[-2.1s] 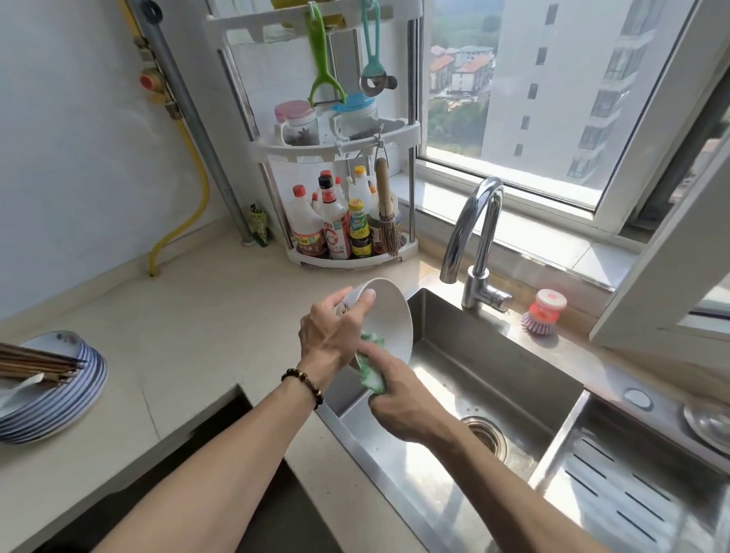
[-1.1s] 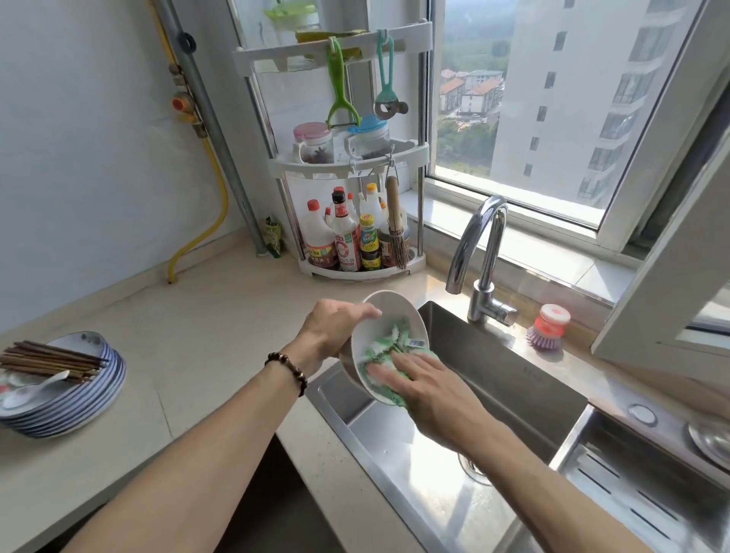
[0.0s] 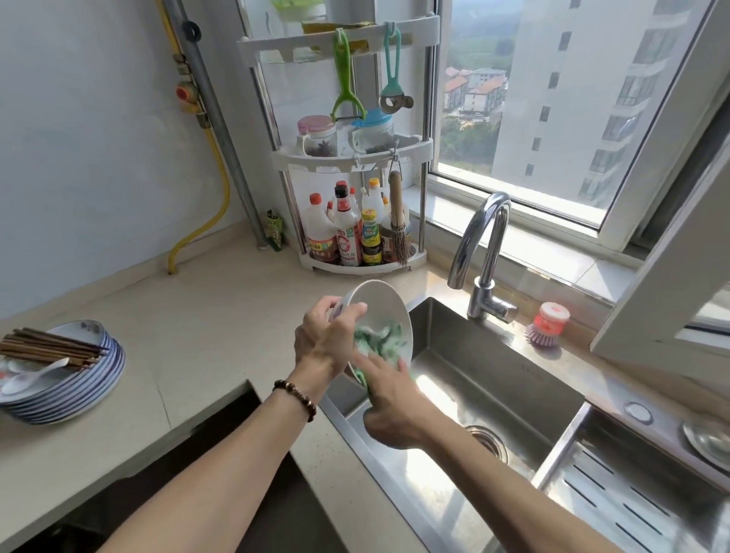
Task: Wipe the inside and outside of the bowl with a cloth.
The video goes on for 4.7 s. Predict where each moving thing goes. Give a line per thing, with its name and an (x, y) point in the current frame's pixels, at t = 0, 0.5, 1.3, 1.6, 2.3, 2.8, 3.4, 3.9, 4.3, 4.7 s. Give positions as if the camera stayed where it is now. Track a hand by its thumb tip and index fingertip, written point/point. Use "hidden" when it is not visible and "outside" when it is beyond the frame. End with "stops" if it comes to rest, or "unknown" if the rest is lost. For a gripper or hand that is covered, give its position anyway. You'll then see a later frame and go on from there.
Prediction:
white bowl with Olympic print: (374, 327) (372, 320) (369, 355) (361, 352) (367, 324) (365, 306) (367, 319) (364, 350) (371, 306) (369, 306)
green and white striped cloth: (378, 344) (369, 347) (369, 342) (355, 371) (352, 353) (355, 333) (354, 344) (375, 354) (356, 338) (361, 326)
left hand: (361, 301)/(358, 313) (359, 308)/(350, 303) (361, 297)/(369, 329) (356, 296)/(361, 321) (352, 281)/(340, 319) (350, 302)/(348, 293) (347, 300)/(348, 298) (363, 308)/(365, 315) (345, 302)/(342, 296) (347, 287)/(343, 285)
right hand: (375, 408)/(345, 339) (372, 388)/(361, 371) (357, 379)/(352, 343) (326, 431)/(325, 382) (355, 401)/(325, 351) (360, 370)/(352, 349) (360, 392)/(322, 341) (389, 395)/(357, 379) (350, 374)/(339, 353) (370, 378)/(331, 326)

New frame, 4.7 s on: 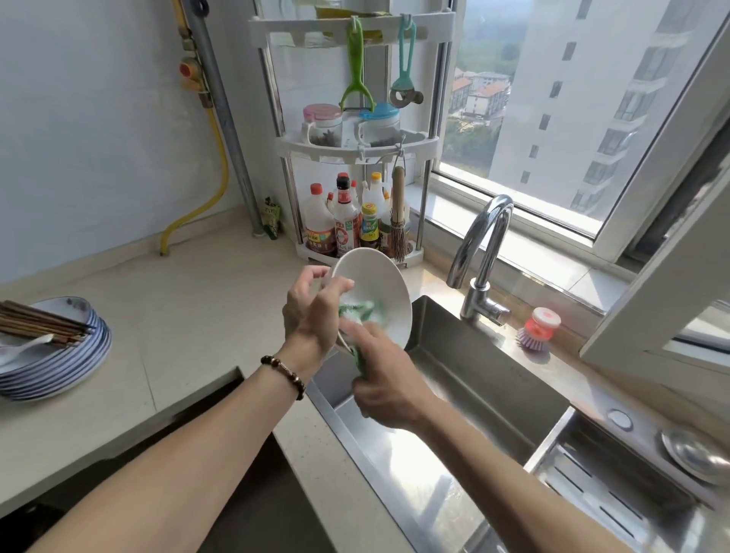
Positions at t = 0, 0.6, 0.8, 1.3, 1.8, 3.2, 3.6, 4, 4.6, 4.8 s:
white bowl with Olympic print: (370, 299) (361, 321) (378, 305) (365, 331) (380, 317) (348, 376) (363, 365) (356, 358) (364, 352) (366, 348)
green and white striped cloth: (359, 318) (359, 342) (356, 346) (376, 304) (390, 343) (372, 325) (398, 331) (391, 328) (417, 343) (412, 322)
left hand: (349, 278)/(344, 276) (343, 289)/(339, 300) (365, 300)/(346, 280) (347, 297)/(348, 311) (369, 324)/(351, 272) (379, 368)/(383, 344) (386, 374)/(375, 364) (383, 361)/(377, 353) (367, 365)/(374, 344) (379, 363)/(375, 345)
right hand: (365, 371)/(329, 317) (369, 373)/(350, 356) (344, 351)/(345, 329) (396, 362)/(353, 312) (399, 359)/(386, 361) (357, 333)/(353, 313) (392, 308)/(378, 307) (385, 311)/(374, 304) (402, 301)/(383, 305) (393, 289)/(396, 309)

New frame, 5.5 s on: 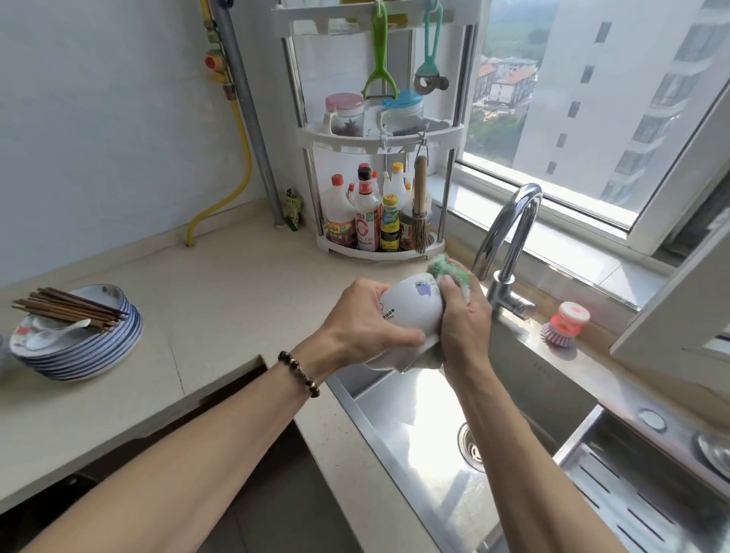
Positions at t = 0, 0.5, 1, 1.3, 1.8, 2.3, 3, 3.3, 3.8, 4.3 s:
white bowl with Olympic print: (408, 319) (374, 341) (395, 325) (378, 319) (397, 311) (381, 312) (402, 330) (394, 318) (391, 314) (408, 328)
green and white striped cloth: (448, 285) (397, 299) (450, 326) (404, 285) (421, 294) (404, 279) (456, 309) (423, 292) (416, 292) (461, 311)
left hand: (419, 341)/(411, 320) (398, 338)/(395, 324) (394, 345)/(401, 311) (405, 323)/(393, 311) (417, 331)/(402, 318) (411, 320)/(405, 300) (414, 350)/(418, 321) (418, 338)/(410, 315) (416, 337)/(403, 320) (417, 355)/(415, 326)
right hand: (442, 276)/(438, 263) (381, 295)/(376, 278) (442, 282)/(414, 288) (401, 274)/(394, 270) (420, 274)/(406, 269) (388, 275)/(391, 251) (438, 273)/(427, 276) (416, 264)/(403, 262) (410, 278)/(407, 263) (440, 270)/(426, 277)

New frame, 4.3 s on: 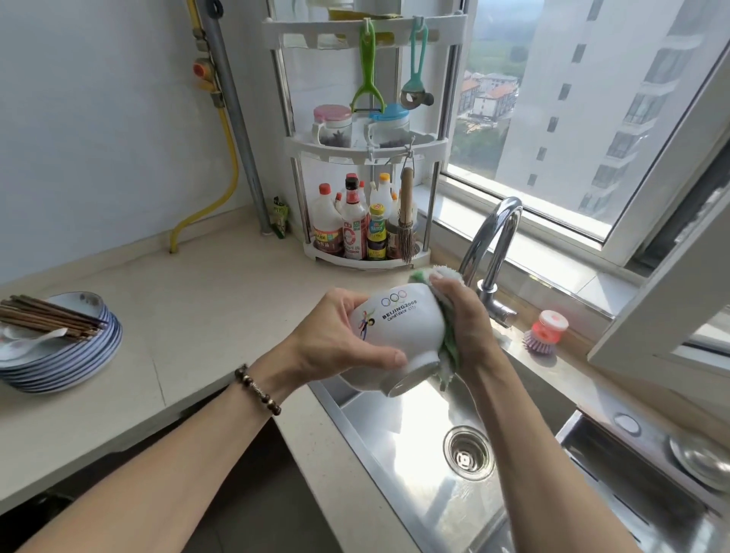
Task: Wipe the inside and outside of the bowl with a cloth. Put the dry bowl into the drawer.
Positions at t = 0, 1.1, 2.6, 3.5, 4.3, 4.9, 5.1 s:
white bowl with Olympic print: (394, 336) (391, 333) (290, 340) outside outside outside outside
green and white striped cloth: (445, 319) (407, 332) (356, 327) (25, 544) outside outside outside
left hand: (403, 363)/(400, 334) (395, 365)/(392, 343) (324, 355)/(321, 330) outside outside outside outside
right hand: (425, 280)/(411, 286) (411, 286)/(392, 290) (344, 277)/(324, 277) (40, 458)/(17, 471) outside outside outside

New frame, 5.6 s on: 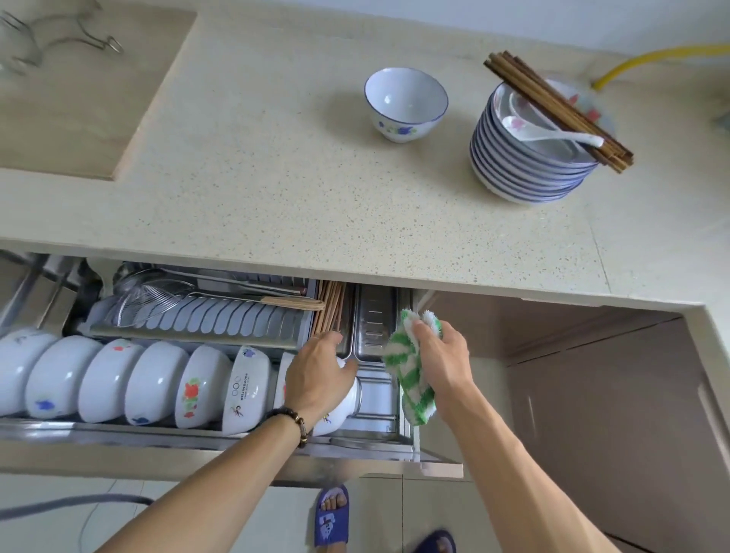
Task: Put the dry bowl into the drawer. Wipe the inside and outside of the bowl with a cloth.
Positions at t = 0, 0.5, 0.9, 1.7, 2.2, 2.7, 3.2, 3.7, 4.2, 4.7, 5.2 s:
white bowl with Olympic print: (338, 401) (342, 359) hidden hidden hidden hidden hidden hidden hidden hidden hidden
green and white striped cloth: (409, 364) (438, 215) (425, 154) (457, 184) outside outside outside outside outside outside outside
blue-rimmed white bowl with blue flowers: (406, 104) (406, 104) (403, 99) (433, 109) (678, 154) outside outside outside outside outside outside
left hand: (354, 353)/(340, 336) (379, 183)/(355, 158) (415, 126)/(374, 81) (447, 148)/(392, 75) outside/(704, 98) outside outside outside outside outside outside
right hand: (414, 323)/(409, 333) (433, 165)/(441, 182) (415, 96)/(422, 126) (463, 127)/(454, 155) outside outside outside outside outside outside outside

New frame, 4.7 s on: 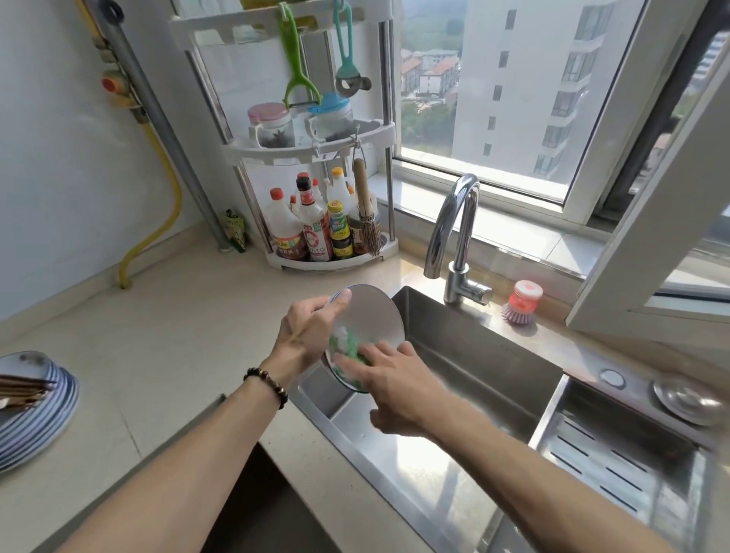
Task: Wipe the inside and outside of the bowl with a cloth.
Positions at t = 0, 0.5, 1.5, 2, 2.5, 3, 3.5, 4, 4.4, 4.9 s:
green and white striped cloth: (347, 348) (353, 337) (358, 314) (356, 339) (331, 341) (320, 345) (328, 309) (324, 326) (324, 326) (338, 333)
blue-rimmed white bowl with blue flowers: (365, 335) (364, 327) (369, 299) (368, 330) (352, 330) (339, 335) (344, 292) (342, 320) (338, 320) (333, 334)
left hand: (346, 284)/(339, 321) (345, 278)/(342, 315) (364, 300)/(356, 294) (354, 300)/(348, 305) (336, 304)/(329, 313) (325, 303)/(321, 312) (325, 288)/(320, 287) (323, 300)/(325, 297) (318, 297)/(323, 296) (321, 304)/(333, 321)
right hand: (375, 400)/(334, 350) (375, 391)/(345, 333) (381, 345)/(360, 335) (374, 394)/(338, 322) (316, 419)/(307, 322) (325, 419)/(298, 347) (315, 349)/(305, 320) (331, 410)/(302, 338) (336, 404)/(302, 332) (367, 369)/(330, 352)

